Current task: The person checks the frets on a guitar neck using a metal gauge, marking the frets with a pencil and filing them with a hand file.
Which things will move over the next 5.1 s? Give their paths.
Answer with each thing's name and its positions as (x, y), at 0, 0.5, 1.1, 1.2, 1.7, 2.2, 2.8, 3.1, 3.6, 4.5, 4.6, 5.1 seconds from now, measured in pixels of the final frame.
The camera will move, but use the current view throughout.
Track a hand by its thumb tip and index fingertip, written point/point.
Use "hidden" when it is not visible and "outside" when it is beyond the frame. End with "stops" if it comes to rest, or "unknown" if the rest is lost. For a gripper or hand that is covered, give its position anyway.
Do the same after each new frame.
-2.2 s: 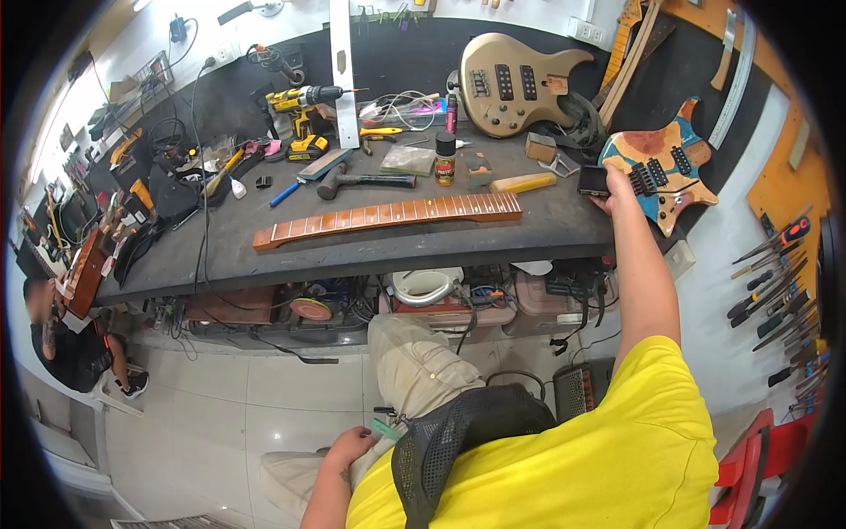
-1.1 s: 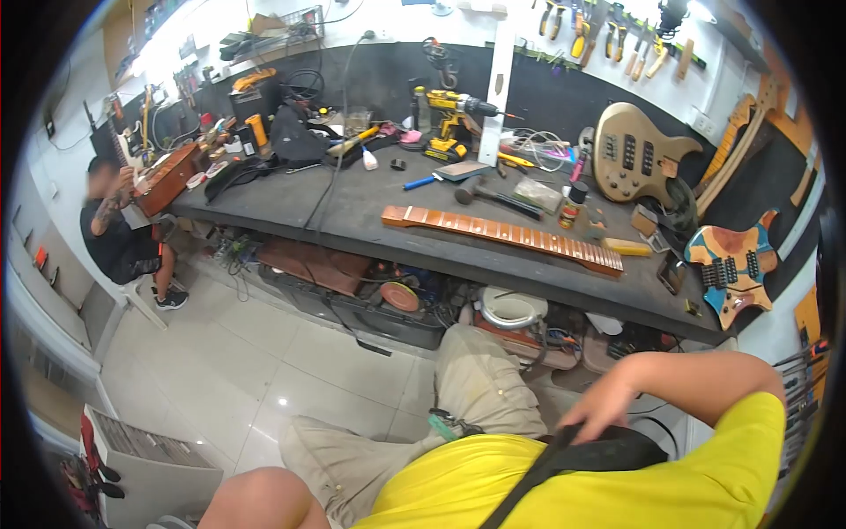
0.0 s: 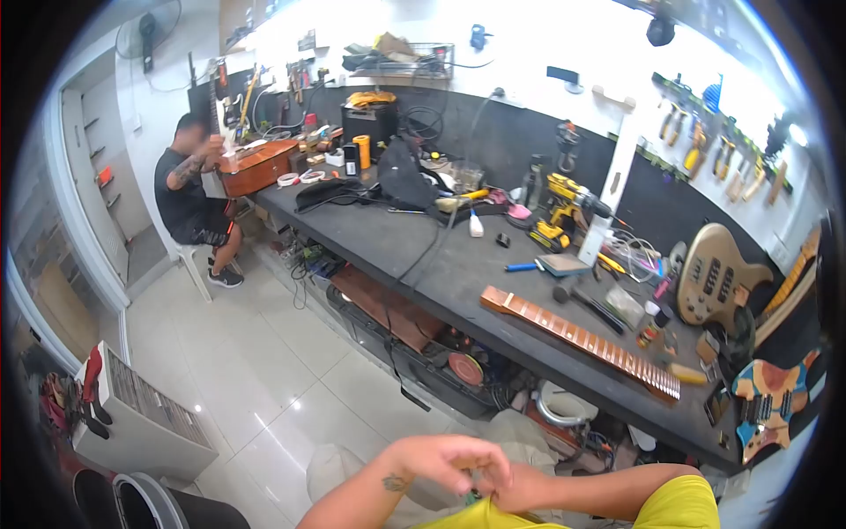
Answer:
yellow-handled file: hidden hidden hidden hidden hidden hidden hidden (302, 79) (302, 79) (298, 78) (297, 79) (280, 101)
red-handled file: hidden hidden hidden hidden hidden hidden (310, 79) (310, 79) (310, 79) (296, 80) (295, 80) (278, 99)
left hand: (463, 487)/(504, 478) (421, 431)/(421, 431) unknown
right hand: (492, 494)/(485, 490) (415, 440)/(416, 441) (256, 227)/(256, 234) (244, 213)/(245, 218) (234, 206)/(233, 211) (243, 185)/(247, 187) (267, 228)/(270, 239) (251, 232)/(251, 243) (246, 228)/(245, 238) (211, 242)/(211, 252) (209, 245)/(209, 254) (261, 250)/(263, 257)

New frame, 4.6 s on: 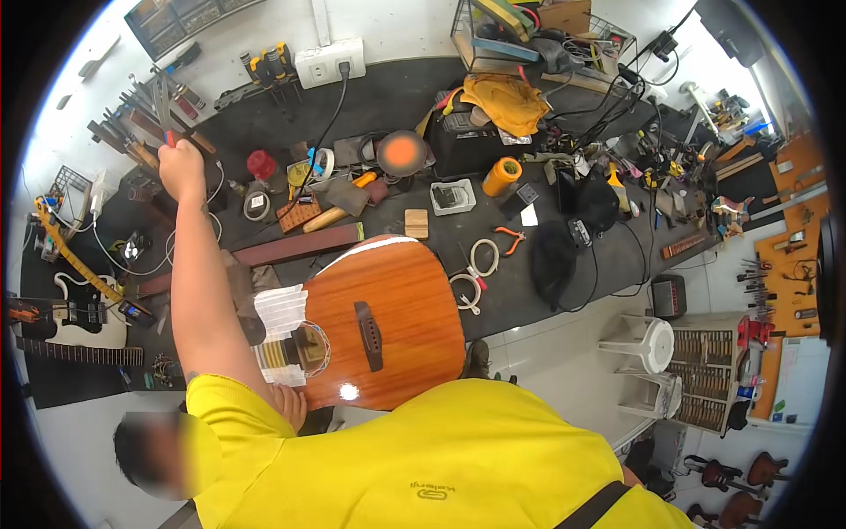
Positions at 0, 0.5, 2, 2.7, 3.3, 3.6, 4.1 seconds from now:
yellow-handled file: (165, 124) (322, 222) (565, 285) (575, 271) (594, 264) stops
red-handled file: (169, 131) (320, 225) (561, 289) (570, 278) (589, 271) (587, 272) (576, 268)
black fabric bag: (595, 202) (595, 202) (595, 202) (591, 192) (613, 199) (614, 213) (619, 215)
left hand: (177, 139)/(174, 147) (330, 230)/(328, 219) (561, 300)/(560, 299) (573, 288)/(570, 284) (590, 280)/(587, 277) (588, 281)/(585, 278) (580, 277)/(581, 277)
right hand: (543, 417)/(543, 417) (567, 361)/(567, 359) (588, 249)/(583, 230) (605, 220)/(606, 196) (629, 205)/(631, 195) (638, 222)/(635, 217) (618, 239)/(618, 229)

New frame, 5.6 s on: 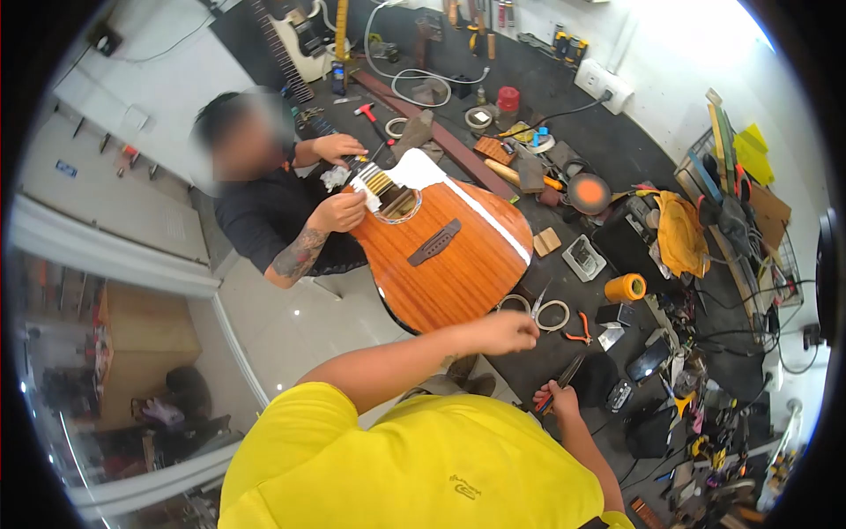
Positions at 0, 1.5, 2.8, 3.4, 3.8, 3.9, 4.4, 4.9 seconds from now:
yellow-handled file: (560, 386) hidden (467, 450) (524, 525) (619, 523) (635, 520) (663, 500) (663, 501)
red-handled file: (555, 391) hidden (467, 451) (526, 528) (620, 527) (636, 524) hidden hidden
flat metal gauge: hidden hidden hidden (537, 497) (610, 508) (618, 508) (641, 486) (641, 484)
left hand: (532, 341)/(533, 335) (355, 101)/(354, 98) (424, 99)/(433, 97) (537, 499)/(540, 497) (604, 505)/(606, 507) (622, 505)/(624, 507) (636, 491)/(645, 484) (637, 487)/(647, 481)
right hand: (550, 375)/(543, 385) (451, 428)/(458, 430) (458, 448)/(450, 454) outside outside outside/(637, 528) (656, 521)/(666, 514) outside

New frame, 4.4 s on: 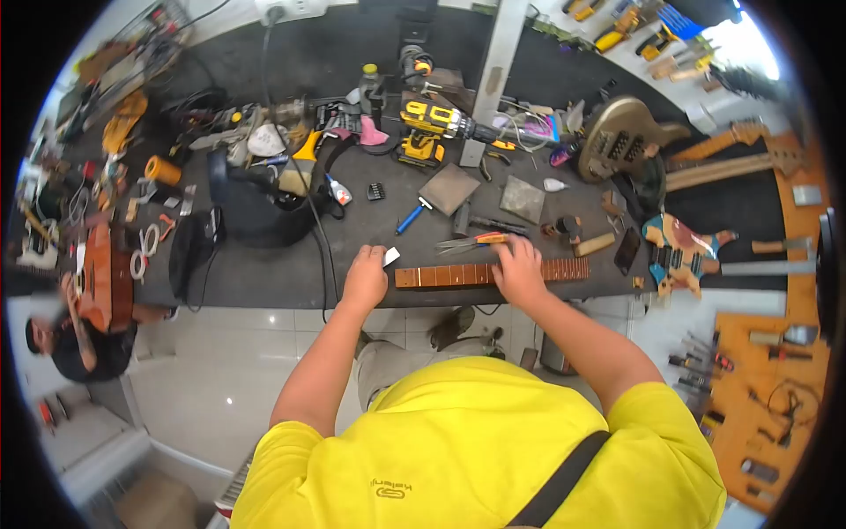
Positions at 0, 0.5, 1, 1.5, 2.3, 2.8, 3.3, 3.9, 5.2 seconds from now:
flat metal gauge: (389, 257) (385, 255) (376, 259) (376, 259) (376, 259) (379, 248) (443, 281) (436, 258) (434, 264)
wooden guitar neck: (494, 272) (494, 272) (494, 272) (494, 272) (494, 272) (494, 272) (494, 272) (476, 266) (470, 265)
white plastic stool: (468, 389) (464, 380) (460, 371) (454, 350) hidden hidden hidden hidden hidden
left hand: (379, 269)/(384, 251) (375, 264)/(376, 246) (480, 363)/(480, 361) (460, 373)/(468, 359) (427, 310)/(430, 303) (370, 265)/(365, 250) (447, 290)/(444, 286) (418, 286)/(412, 266) (416, 285)/(422, 263)
right hand: (498, 269)/(496, 250) (487, 343)/(485, 336) (507, 321)/(517, 322) (504, 320)/(513, 322) (501, 320)/(508, 314) (499, 321)/(507, 314) (442, 290)/(445, 281) (440, 263)/(440, 255) (440, 267)/(438, 262)

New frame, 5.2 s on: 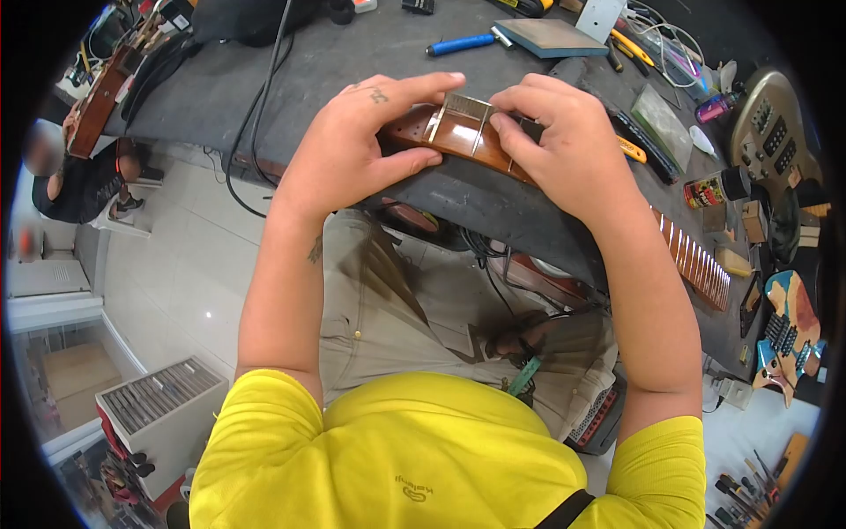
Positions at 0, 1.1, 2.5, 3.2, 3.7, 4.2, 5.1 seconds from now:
yellow-handled file: (624, 145) (624, 145) (596, 109) (579, 116) stops
wooden guitar neck: (562, 175) (587, 192) (598, 197) (598, 197) (585, 187) (586, 188) (619, 209)
left hand: (426, 150)/(458, 77) (426, 159)/(447, 93) (437, 153)/(446, 98) stops
right hand: (501, 118)/(499, 109) (625, 85)/(618, 73) (604, 122)/(607, 108) (596, 148)/(595, 130) (597, 135)/(598, 128) (595, 129)/(599, 125) unknown

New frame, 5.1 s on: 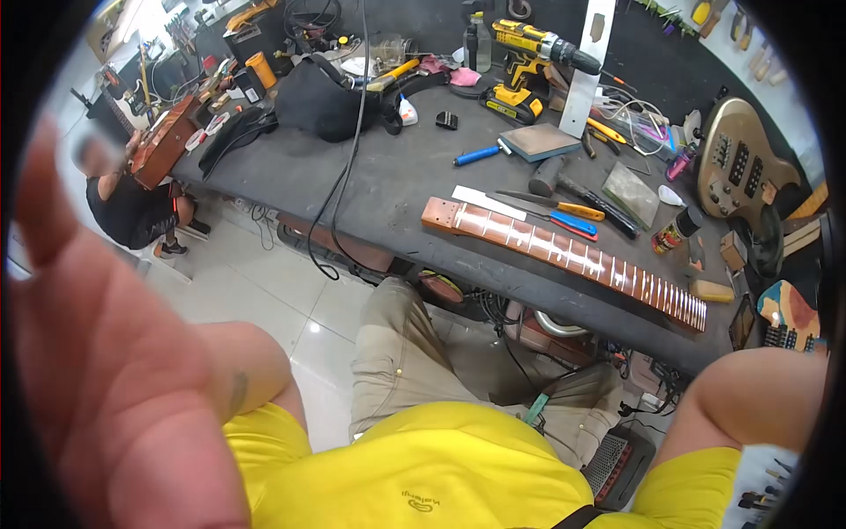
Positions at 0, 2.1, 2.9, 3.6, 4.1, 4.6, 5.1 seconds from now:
yellow-handled file: (555, 205) (555, 205) (555, 205) (555, 205) (555, 205) (557, 204) (532, 215)
blue-handled file: (549, 214) (549, 214) (549, 214) (549, 216) (570, 185) (554, 214) hidden

